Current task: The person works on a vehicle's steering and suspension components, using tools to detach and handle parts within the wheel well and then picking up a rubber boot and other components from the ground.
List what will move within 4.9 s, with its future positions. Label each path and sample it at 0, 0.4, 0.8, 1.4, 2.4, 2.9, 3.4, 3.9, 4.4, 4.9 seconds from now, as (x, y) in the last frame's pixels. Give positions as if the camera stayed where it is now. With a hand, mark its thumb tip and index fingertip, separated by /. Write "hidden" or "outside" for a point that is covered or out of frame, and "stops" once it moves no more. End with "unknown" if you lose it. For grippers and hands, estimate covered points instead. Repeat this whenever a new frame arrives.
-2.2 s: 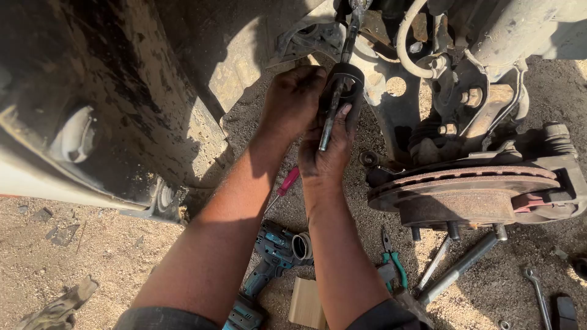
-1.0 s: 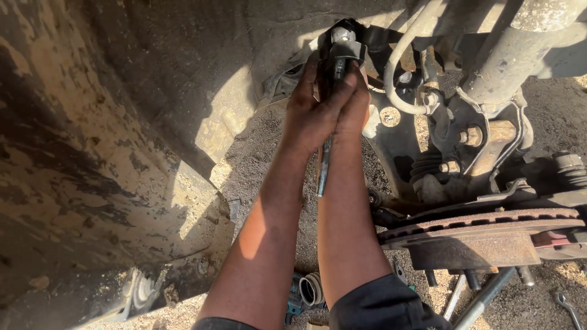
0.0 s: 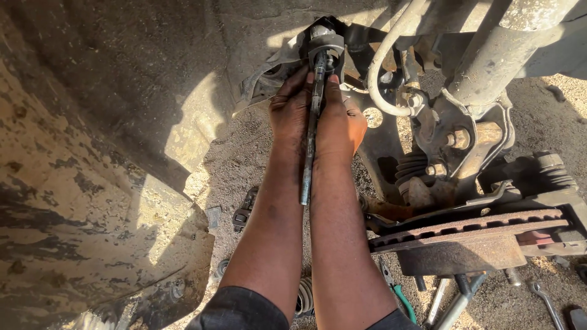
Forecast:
black inner tie rod removal tool: (326, 55) (322, 55) (324, 56) (322, 53) (314, 54) (320, 52) (319, 52) (318, 54) (315, 44) (316, 31)
left hand: (312, 76)/(308, 64) (304, 72)/(312, 72) (304, 65)/(321, 69) (299, 52)/(321, 56) (294, 43)/(313, 59) (296, 48)/(312, 55) (299, 51)/(309, 52) (298, 48)/(311, 55) (293, 49)/(311, 51) (299, 45)/(304, 47)
right hand: (334, 78)/(323, 92) (335, 82)/(322, 90) (333, 83)/(327, 90) (320, 76)/(328, 70) (312, 84)/(324, 73) (319, 80)/(326, 70) (311, 82)/(326, 69) (307, 88)/(322, 74) (320, 104)/(320, 89) (337, 39)/(339, 52)

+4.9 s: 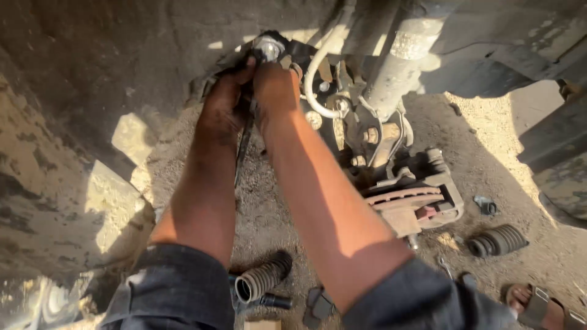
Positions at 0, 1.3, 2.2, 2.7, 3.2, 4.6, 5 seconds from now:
black inner tie rod removal tool: (266, 52) (261, 54) (259, 61) (266, 80) (265, 68) (262, 58) (261, 58)
steel inner tie rod: (248, 128) (248, 128) (248, 128) (248, 128) (248, 128) (285, 119) (277, 124)
left hand: (252, 63)/(258, 66) (253, 67)/(259, 67) (244, 76)/(247, 66) (243, 45)/(244, 44) (243, 76)/(241, 73) (246, 66)/(258, 64) (263, 72)/(263, 78)
right hand: (281, 58)/(286, 69) (281, 40)/(273, 48) (281, 43)/(280, 52) (282, 50)/(267, 56) (280, 46)/(267, 52) (295, 107)/(299, 132) (296, 101)/(294, 139)

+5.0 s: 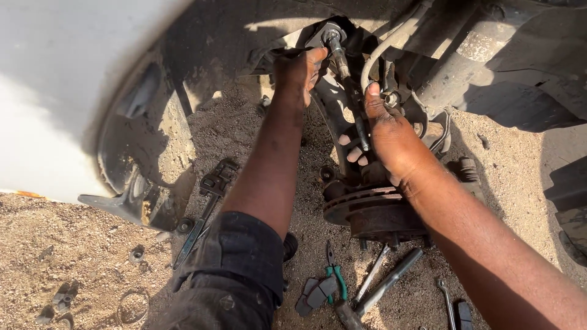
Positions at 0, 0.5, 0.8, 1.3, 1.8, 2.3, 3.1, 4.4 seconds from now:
left hand: (323, 55)/(319, 60) (327, 53)/(316, 64) (328, 57)/(330, 66) (320, 54)/(311, 67) (330, 60)/(333, 66) (331, 56)/(333, 53) (328, 72)/(313, 38) (326, 64)/(316, 35)
right hand: (374, 80)/(345, 119) (357, 100)/(350, 130) (359, 105)/(360, 118) (358, 104)/(370, 123) (358, 108)/(369, 128) (364, 95)/(355, 115) (373, 92)/(366, 116) (363, 96)/(338, 125)

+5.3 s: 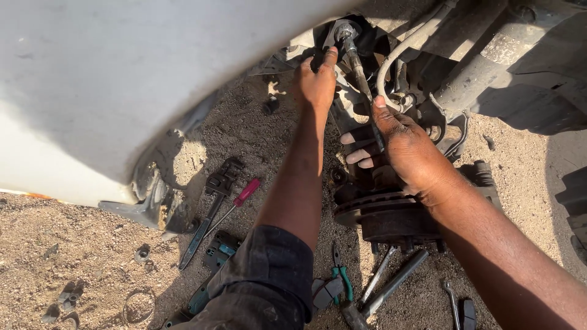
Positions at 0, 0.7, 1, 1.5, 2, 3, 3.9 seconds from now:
left hand: (334, 52)/(315, 59) (338, 64)/(327, 66) (347, 59)/(332, 67) (346, 74)/(329, 67) (330, 79)/(322, 35) (339, 61)/(322, 20) (338, 60)/(327, 21)
right hand: (379, 96)/(352, 114) (376, 98)/(347, 123) (377, 97)/(347, 121) (387, 92)/(354, 119) (386, 97)/(356, 126) (385, 93)/(364, 118) (386, 93)/(358, 120)

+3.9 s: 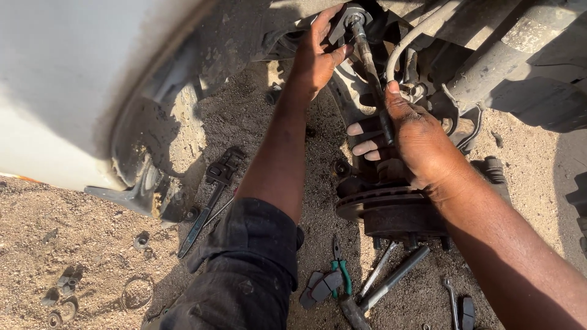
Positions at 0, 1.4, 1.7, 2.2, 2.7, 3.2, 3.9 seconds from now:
black inner tie rod removal tool: (348, 26) (382, 145) (421, 167) (455, 167) (440, 163) (450, 155) (452, 133)
steel inner tie rod: (373, 81) (425, 87) stops
left hand: (346, 51)/(336, 9) (373, 168)/(393, 82) (396, 188)/(463, 130) (467, 252)/(443, 111) (424, 224)/(425, 147) (450, 230)/(422, 89) (417, 163)/(415, 93)
right hand: (394, 83)/(364, 112) (400, 103)/(393, 90) (438, 153)/(417, 115) (472, 195)/(469, 119) (475, 172)/(489, 114) (452, 217)/(464, 158) (441, 178)/(475, 132)

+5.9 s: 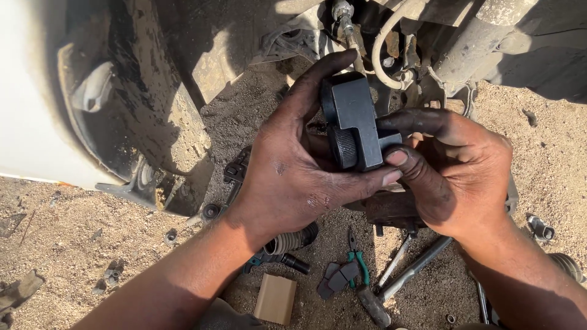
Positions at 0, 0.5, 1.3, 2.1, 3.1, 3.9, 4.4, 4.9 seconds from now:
black inner tie rod removal tool: (356, 124) (366, 132) (358, 125) (370, 136) (373, 137) (366, 123) (378, 137) (390, 152)
left hand: (394, 184)/(349, 62) (395, 193)/(359, 78) (396, 179)/(350, 67) (392, 188)/(349, 63) (387, 186)/(349, 51) (380, 174)/(340, 69) (393, 190)/(347, 52) (397, 205)/(376, 73)
right hand: (393, 159)/(393, 136) (407, 167)/(389, 143) (391, 158)/(395, 134) (410, 172)/(389, 129) (404, 154)/(382, 132) (415, 141)/(390, 134) (432, 141)/(399, 160) (420, 164)/(389, 148)

